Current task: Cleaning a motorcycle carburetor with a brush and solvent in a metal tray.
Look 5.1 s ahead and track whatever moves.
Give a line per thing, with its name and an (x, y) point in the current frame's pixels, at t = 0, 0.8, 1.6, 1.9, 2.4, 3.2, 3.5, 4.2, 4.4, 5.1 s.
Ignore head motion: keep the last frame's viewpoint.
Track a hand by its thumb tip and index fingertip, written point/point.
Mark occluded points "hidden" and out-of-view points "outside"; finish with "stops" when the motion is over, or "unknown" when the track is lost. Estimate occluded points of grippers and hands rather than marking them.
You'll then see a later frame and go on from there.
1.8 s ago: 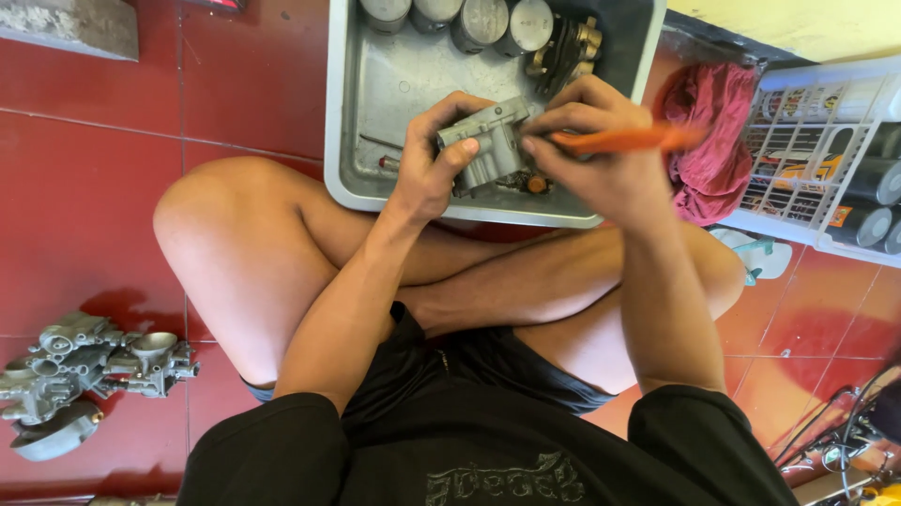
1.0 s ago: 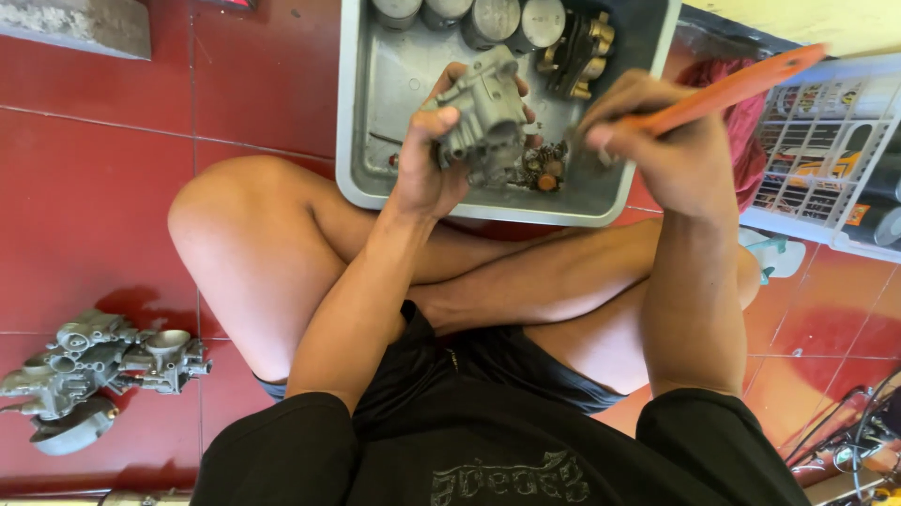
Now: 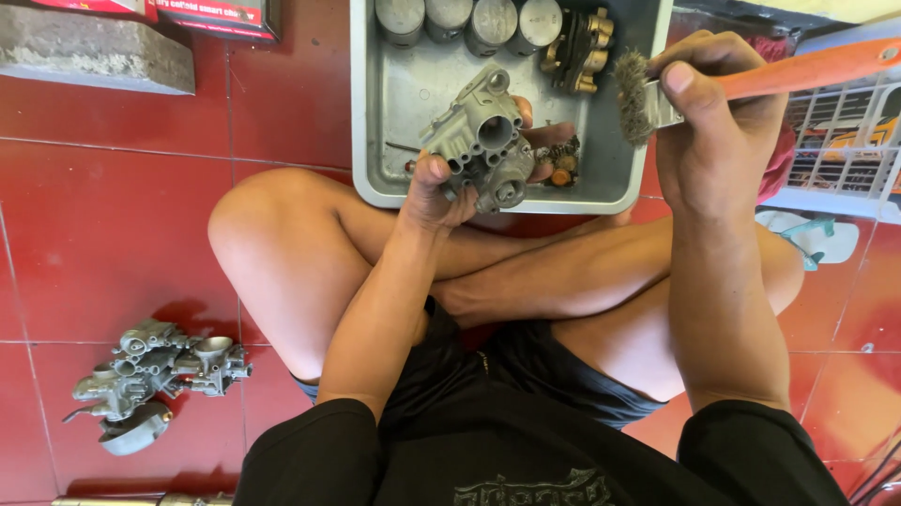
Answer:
orange-handled paintbrush: (760, 80) (680, 132) (657, 92) (666, 59) (609, 133) (619, 123) (584, 137) (674, 61) (645, 73) (628, 71)
dull grey carburetor body: (481, 139) (527, 98) (533, 63) (541, 88) (515, 69) (503, 48) (500, 52) (503, 59) (503, 58) (507, 71)
left hand: (447, 172)/(513, 95) (529, 146)/(534, 65) (569, 102)/(546, 38) (576, 123)/(536, 80) (547, 97)/(532, 55) (468, 17)/(524, 5) (499, 51)/(502, 15) (473, 46)/(502, 28) (486, 55)/(493, 23) (545, 102)/(503, 28)
right hand: (680, 81)/(678, 69) (571, 112)/(595, 87) (571, 77)/(573, 61) (580, 86)/(577, 91) (577, 63)/(565, 67) (549, 106)/(558, 66) (526, 116)/(528, 103) (631, 93)/(633, 40) (622, 99)/(623, 78) (580, 85)/(589, 71)

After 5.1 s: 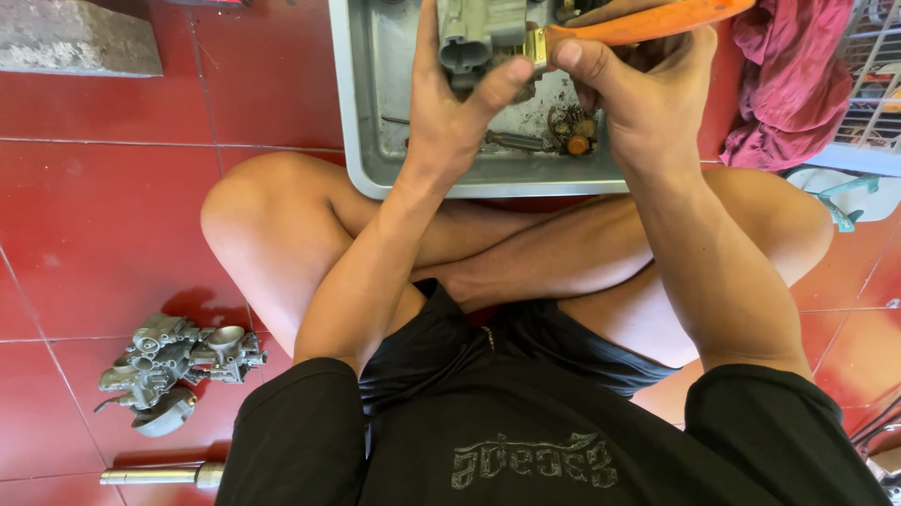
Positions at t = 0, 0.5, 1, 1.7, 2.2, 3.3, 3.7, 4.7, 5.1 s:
orange-handled paintbrush: (619, 28) (647, 40) (631, 55) (604, 78) (598, 66) (549, 111) (541, 99) (533, 118) (565, 120)
dull grey carburetor body: (483, 37) (496, 34) (485, 43) (499, 38) (510, 46) (496, 42) (476, 39) (498, 48) (515, 54)
left hand: (526, 71)/outside (528, 85)/outside (477, 65)/outside (538, 84)/outside (555, 100)/(486, 26) (514, 69)/outside (513, 59)/(455, 6) (521, 115)/outside (535, 115)/outside
right hand: (564, 49)/(575, 31) (579, 55)/(608, 22) (551, 72)/(595, 41) (563, 37)/(601, 54) (562, 37)/(578, 22) (515, 135)/(526, 127) (522, 157)/(512, 88) (548, 85)/(536, 55) (561, 85)/(564, 69)

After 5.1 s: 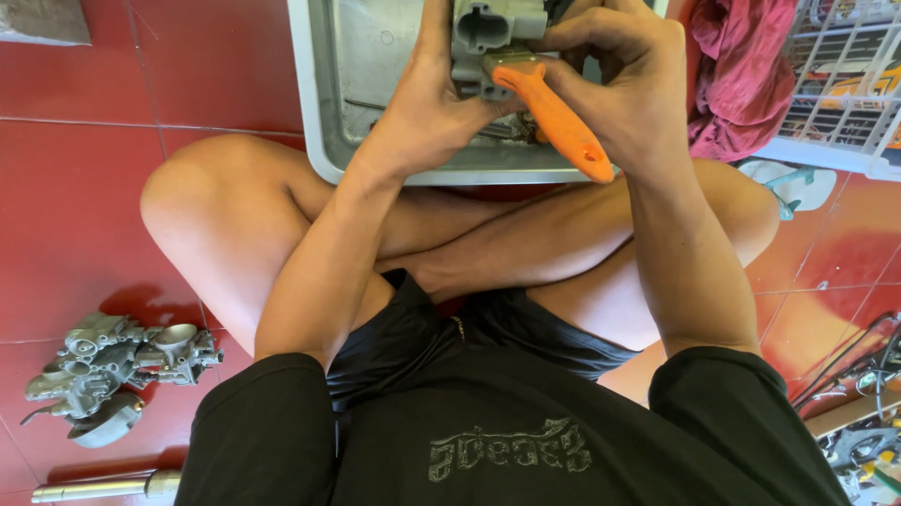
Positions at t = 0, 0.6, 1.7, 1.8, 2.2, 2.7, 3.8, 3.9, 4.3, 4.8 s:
orange-handled paintbrush: (546, 107) (557, 114) (503, 15) (504, 12) (519, 6) (556, 9) (464, 8) (461, 13) (560, 33) (545, 78)
dull grey carburetor body: (496, 37) (486, 30) (483, 41) (479, 45) (464, 34) (466, 32) (477, 44) (476, 45) (477, 27) (459, 28)
left hand: (514, 101)/outside (503, 83)/outside (493, 61)/outside (462, 26)/outside (484, 32)/outside (485, 33)/outside (426, 18)/(472, 15) (431, 26)/(473, 16) (495, 50)/outside (496, 63)/outside
right hand: (543, 70)/(547, 54) (521, 65)/(517, 38) (553, 57)/(546, 37) (528, 74)/(503, 44) (518, 90)/(488, 39) (516, 93)/(489, 32) (523, 76)/(498, 45) (520, 85)/(493, 44) (553, 62)/(530, 27) (517, 76)/(510, 51)

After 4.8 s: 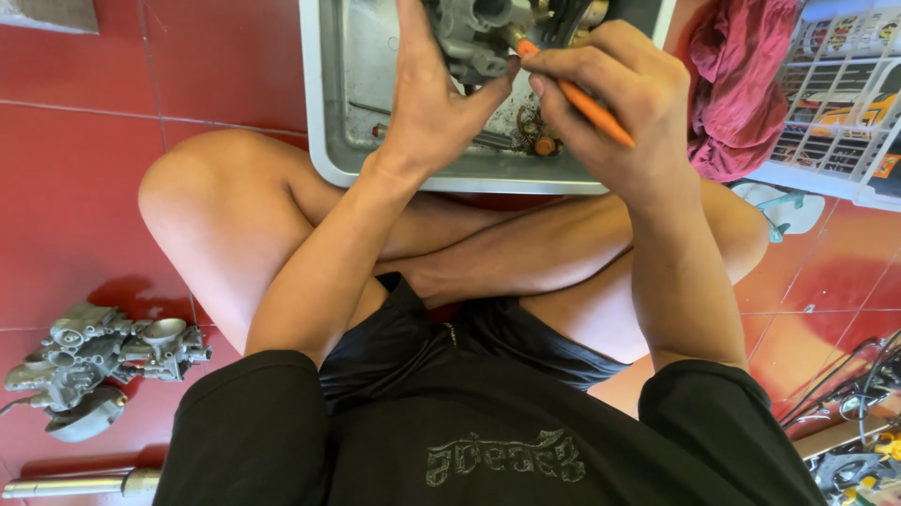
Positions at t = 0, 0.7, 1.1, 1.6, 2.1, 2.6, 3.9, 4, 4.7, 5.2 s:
orange-handled paintbrush: (563, 84) outside (663, 5) outside outside outside (658, 38) (643, 70) (606, 23) (589, 83)
dull grey carburetor body: (479, 31) (520, 51) (524, 60) (532, 67) (481, 28) (479, 27) (488, 42) (492, 31) (507, 49) (490, 28)
left hand: (513, 67)/outside (524, 112)/(506, 3) (516, 126)/(518, 29) (537, 129)/(526, 37) (513, 77)/outside (523, 88)/outside (462, 48)/outside (478, 65)/(491, 10) (514, 97)/(499, 16) (519, 96)/outside
right hand: (535, 81)/(531, 55) outside/(760, 10) (576, 21)/(586, 25) (614, 17)/(630, 9) outside (639, 7)/outside (541, 36)/(564, 10) (537, 43)/(572, 16) (591, 49)/(565, 56) (509, 66)/(525, 28)

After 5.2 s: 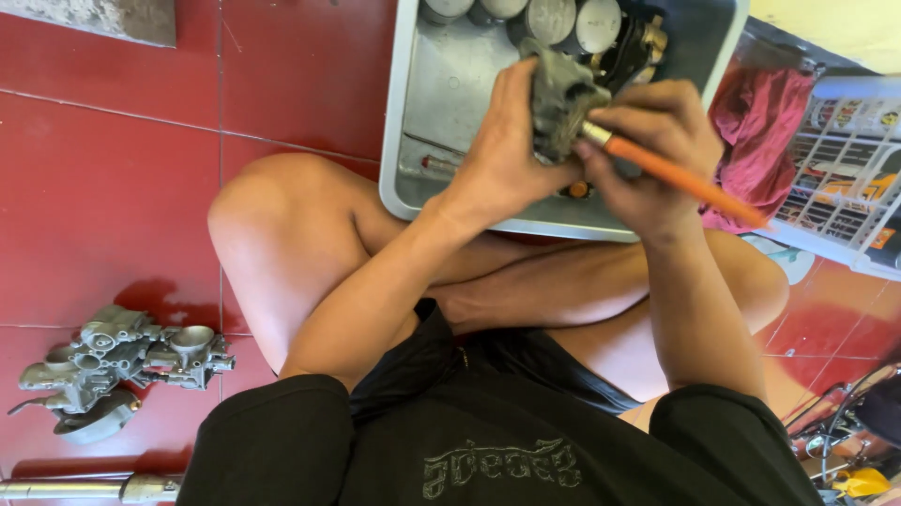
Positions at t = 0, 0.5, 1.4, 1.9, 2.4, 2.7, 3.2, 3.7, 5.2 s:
orange-handled paintbrush: (655, 164) (730, 87) (682, 54) (692, 83) (751, 106) (645, 64) (546, 9) (522, 50) (486, 58)
dull grey carburetor body: (560, 101) (565, 83) (574, 117) (589, 120) (592, 116) (584, 110) (557, 89) (510, 85) (509, 74)
left hand: (578, 162)/(544, 59) (576, 144)/(562, 60) (545, 167)/(572, 65) (560, 167)/(579, 76) (551, 101)/(556, 56) (548, 102)/(539, 75) (538, 82)/(512, 92) (500, 85)/(466, 35) (470, 87)/(469, 30)
right hand: (577, 139)/(600, 112) (621, 98)/(642, 77) (595, 94)/(605, 70) (614, 121)/(622, 100) (717, 91)/(725, 102) (622, 126)/(639, 98) (531, 66)/(535, 66) (527, 102)/(516, 119) (488, 112)/(492, 45)

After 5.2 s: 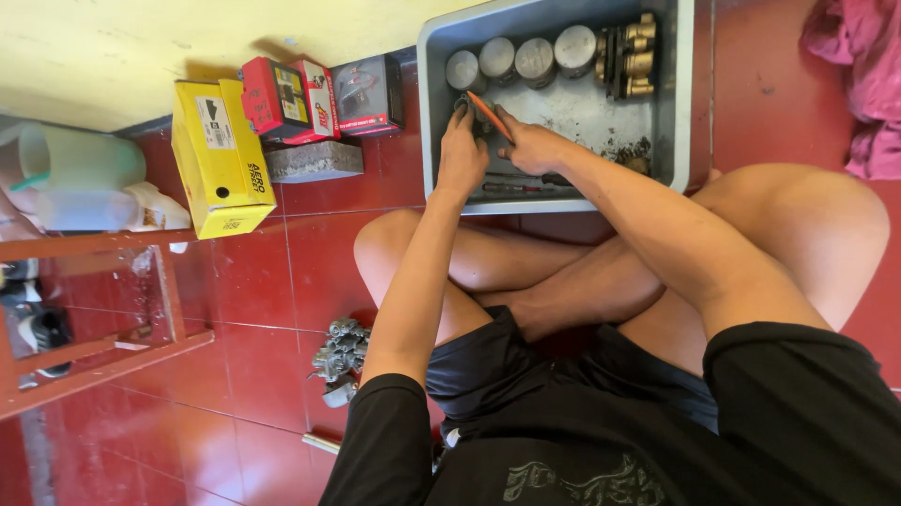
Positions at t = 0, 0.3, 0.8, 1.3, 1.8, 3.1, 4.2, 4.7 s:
orange-handled paintbrush: (491, 119) (492, 122) (480, 128) (471, 142) (409, 177) (405, 271) outside (574, 80)
dull grey carburetor body: (476, 121) (476, 123) (473, 117) (465, 127) (489, 93) stops
silver carburetor with flared intake: (360, 354) (360, 354) (360, 354) (360, 354) (360, 354) (358, 288) (421, 104) (441, 134)
left hand: (474, 139)/(468, 109) (458, 132)/(464, 114) (479, 147)/(474, 139) (484, 158)/(460, 142) (345, 238)/(338, 225) (298, 325)/(312, 309) (213, 124)/(330, 68) (336, 167)/(378, 103)
right hand: (501, 151)/(499, 111) (500, 154)/(497, 128) (491, 158)/(483, 131) (489, 164)/(469, 135) (401, 194)/(400, 195) (400, 252)/(390, 274) (517, 15)/outside (586, 108)/(594, 91)

